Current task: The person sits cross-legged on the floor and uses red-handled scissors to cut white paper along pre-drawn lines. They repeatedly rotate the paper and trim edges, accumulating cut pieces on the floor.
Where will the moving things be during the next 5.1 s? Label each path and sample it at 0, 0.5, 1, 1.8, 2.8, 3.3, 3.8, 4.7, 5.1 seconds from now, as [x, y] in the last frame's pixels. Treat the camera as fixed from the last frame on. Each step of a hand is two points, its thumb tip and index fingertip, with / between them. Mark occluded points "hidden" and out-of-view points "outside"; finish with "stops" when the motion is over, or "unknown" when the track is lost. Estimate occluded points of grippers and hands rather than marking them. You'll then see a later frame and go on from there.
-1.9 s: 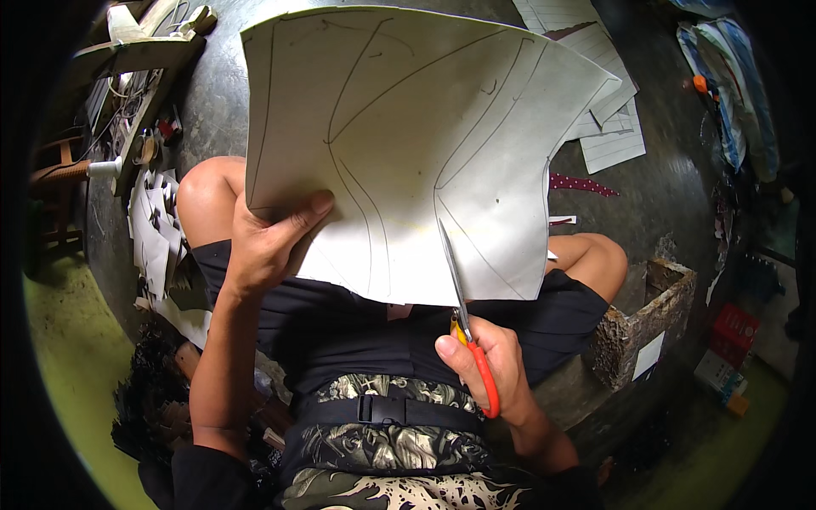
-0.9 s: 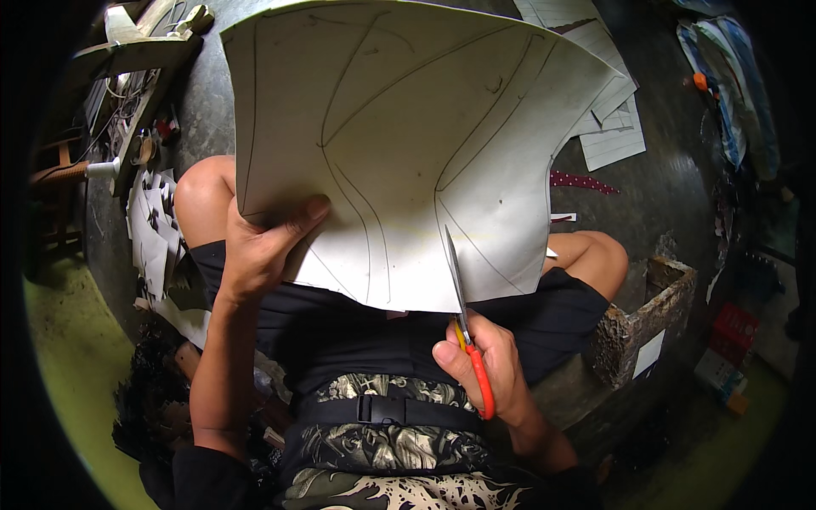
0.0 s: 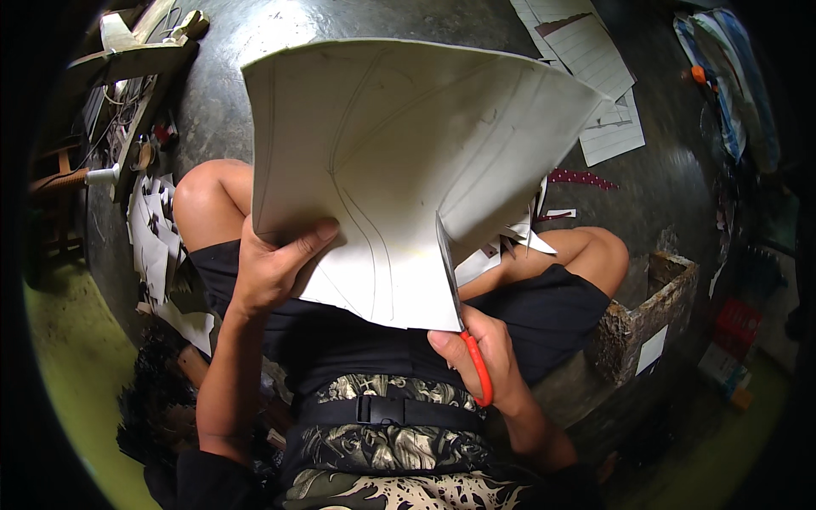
red-handled scissors: [464, 329] [474, 360] [458, 363] [462, 375] [442, 304] [437, 298] [435, 275] [435, 259] [436, 253]
white paper sheet with drawn lines: [398, 181] [395, 193] [388, 218] [377, 250] [383, 264] [368, 261] [359, 264] stops
left hand: [327, 229]/[323, 208] [338, 249]/[335, 230] [360, 274]/[351, 246] [341, 263]/[343, 239] [344, 280]/[346, 244] [328, 271]/[331, 235] [319, 262]/[323, 228] stops
right hand: [427, 335]/[442, 337] [428, 334]/[436, 330] [420, 341]/[422, 333] [427, 353]/[431, 330] [412, 323]/[415, 306] [409, 301]/[410, 306] [402, 280]/[420, 300] [400, 264]/[431, 300] [403, 259]/[424, 293]

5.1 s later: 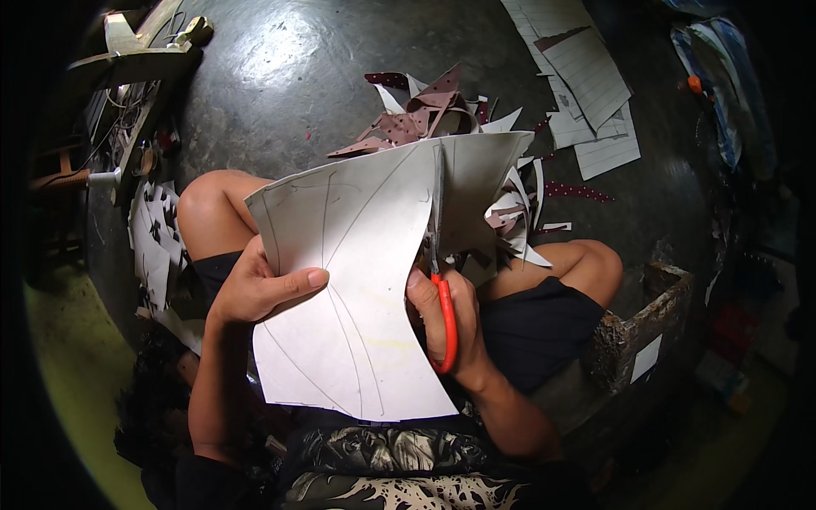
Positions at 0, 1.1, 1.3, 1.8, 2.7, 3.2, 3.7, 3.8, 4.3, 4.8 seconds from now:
red-handled scissors: [436, 268] [434, 245] [434, 238] [476, 201] [445, 313] [431, 297] [432, 312] [433, 315] [428, 300] [436, 317]
white paper sheet with drawn lines: [357, 274] [336, 263] [333, 258] [354, 229] [326, 126] [337, 126] [344, 149] [345, 149] [357, 170] [359, 171]
left hand: [323, 274]/[326, 247] [301, 256]/[306, 232] [296, 252]/[304, 226] [281, 194]/[314, 177] [316, 190]/[330, 183] [332, 194]/[342, 164] [334, 207]/[347, 164] [334, 208]/[345, 166] [354, 243]/[360, 198] [347, 255]/[356, 215]
right hand: [404, 274]/[424, 306] [410, 245]/[416, 286] [408, 239]/[421, 280] [400, 228]/[423, 224] [414, 339]/[438, 335] [396, 309]/[402, 298] [396, 326]/[416, 330] [397, 329]/[418, 336] [394, 315]/[410, 319] [401, 329]/[412, 338]

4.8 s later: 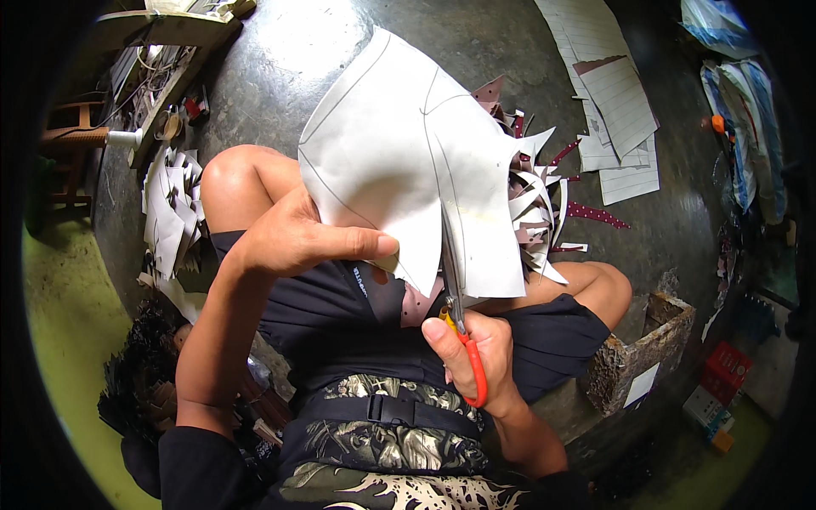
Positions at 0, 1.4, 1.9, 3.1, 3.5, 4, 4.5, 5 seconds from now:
red-handled scissors: [459, 319] [456, 323] [461, 325] [477, 413] [471, 407] [446, 345] [412, 256] [404, 251]
white paper sheet with drawn lines: [408, 166] [418, 198] [423, 221] [415, 244] [402, 250] [399, 268] [378, 279] [363, 287]
left hand: [386, 247]/[398, 208] [403, 223]/[408, 178] [416, 254]/[428, 199] [394, 256]/[400, 177] [394, 228]/[402, 183] [396, 248]/[406, 196] [379, 223]/[392, 156] [364, 228]/[372, 149]
right hand: [425, 327]/[432, 337] [428, 343]/[441, 344] [436, 331]/[446, 330] [443, 380]/[442, 353] [438, 374]/[432, 343] [409, 363]/[408, 326] [375, 338]/[396, 319] [383, 308]/[378, 294]

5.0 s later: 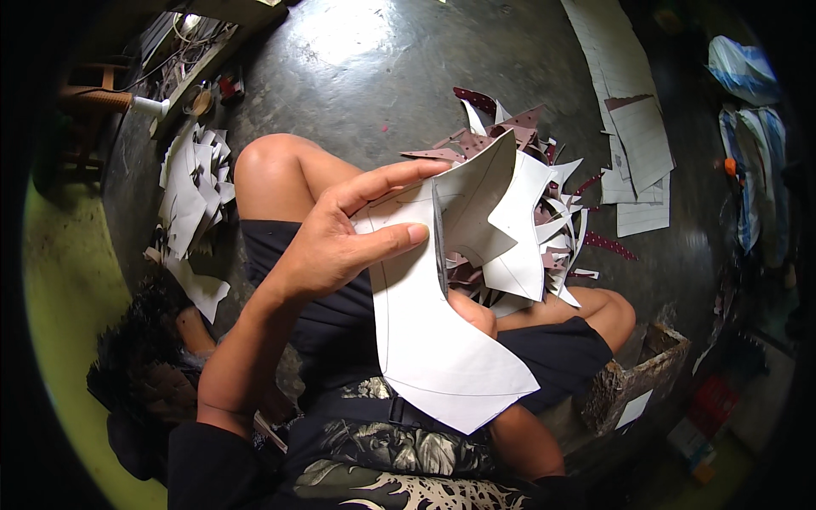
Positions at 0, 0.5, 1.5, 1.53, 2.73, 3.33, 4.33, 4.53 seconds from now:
red-handled scissors: [441, 261] [432, 253] [568, 242] [568, 238] [489, 346] [492, 338] [496, 375] [494, 379]
white paper sheet with drawn lines: [414, 293] [408, 305] [488, 263] [490, 257] [477, 187] [477, 208] [473, 212] [480, 224]
left hand: [424, 237]/[435, 162] [409, 233]/[400, 146] [465, 316]/[483, 284] [467, 316]/[485, 287] [477, 238]/[486, 193] [490, 259]/[488, 227] [499, 269]/[499, 246] [509, 277]/[509, 250]
right hand: [415, 314]/[410, 300] [408, 302]/[405, 295] [520, 261]/[516, 256] [528, 253]/[521, 257] [457, 348]/[483, 368] [464, 338]/[472, 343] [478, 339]/[472, 326] [470, 345]/[473, 337]

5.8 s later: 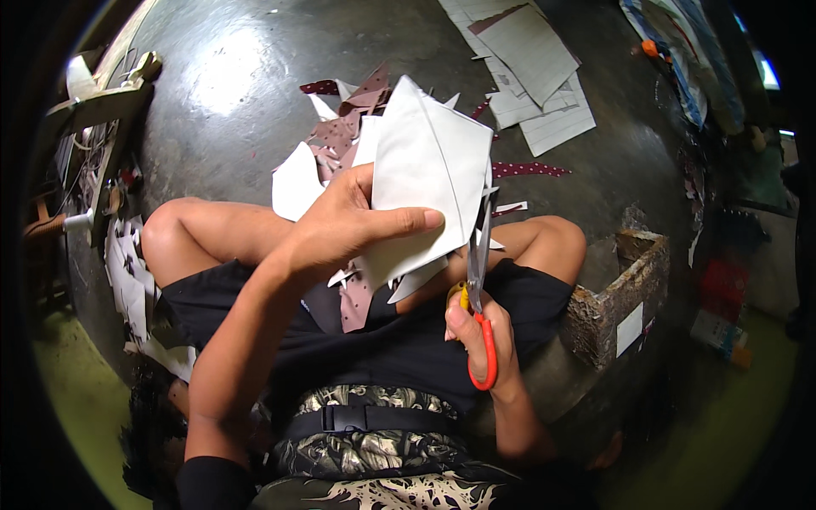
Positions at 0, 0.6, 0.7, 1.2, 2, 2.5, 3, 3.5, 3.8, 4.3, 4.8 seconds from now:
red-handled scissors: [474, 300] [453, 311] [457, 317] [463, 307] [481, 321] [489, 307] [516, 276] [520, 263] [517, 266] [484, 243] [579, 319]
white paper sheet with drawn lines: [425, 172] [413, 181] [414, 180] [426, 216] [462, 253] [469, 255] [460, 264] [81, 267] [124, 275] hidden hidden
curved white paper piece: [366, 140] [366, 140] [366, 140] [366, 140] [366, 140] [366, 140] [366, 140] [366, 140] [366, 140] [373, 192] [422, 258]
left hand: [438, 216]/[435, 197] [424, 224]/[424, 197] [424, 222]/[422, 194] [446, 244]/[443, 200] [470, 227]/[472, 169] [481, 231]/[485, 175] [476, 238]/[477, 183] [69, 259]/[62, 237] [99, 226]/[89, 221] [381, 155]/[362, 132] [373, 198]/[414, 218]
right hand: [448, 308]/[450, 317] [426, 317]/[445, 334] [429, 318]/[446, 341] [436, 308]/[430, 313] [458, 299]/[452, 294] [470, 297]/[462, 298] [504, 268]/[482, 285] [517, 253]/[496, 274] [512, 255]/[494, 275] [431, 248]/[453, 251] [501, 310]/[536, 301]

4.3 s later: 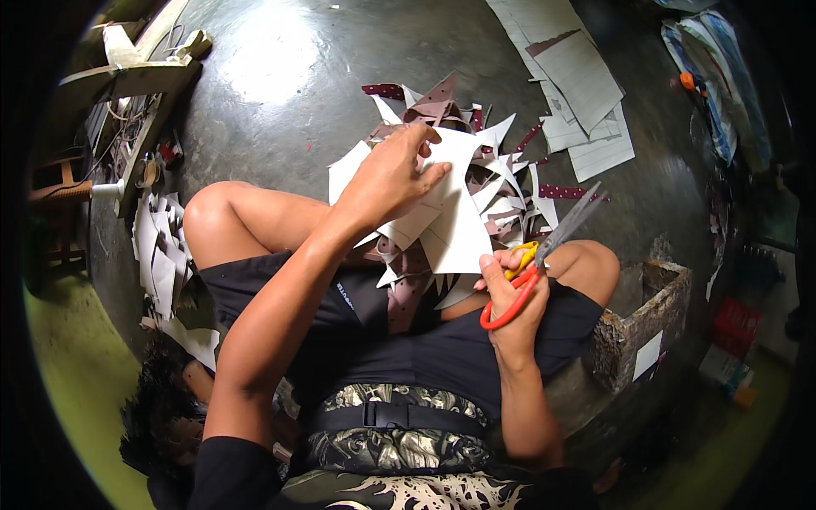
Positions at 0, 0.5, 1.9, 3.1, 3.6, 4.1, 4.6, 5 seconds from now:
red-handled scissors: [535, 261] [618, 338] [530, 257] [465, 334] [466, 322] [472, 336] [478, 352] [476, 362]
curved white paper piece: [450, 204] [497, 271] [452, 264] [433, 205] [445, 212] [448, 208] [449, 211] [448, 223]
left hand: [447, 167]/[429, 142] [447, 209]/[475, 232] [451, 298]/[461, 265] [444, 241]/[448, 199] [450, 251]/[450, 210] [447, 234]/[446, 196] [458, 253]/[457, 225] [456, 245]/[457, 207]
right hand: [486, 261]/[506, 266] [553, 325]/[581, 319] [473, 280]/[494, 281] [436, 333]/[458, 347] [440, 323]/[448, 323] [437, 329]/[438, 325] [448, 324]/[453, 311] [443, 336]/[447, 322]

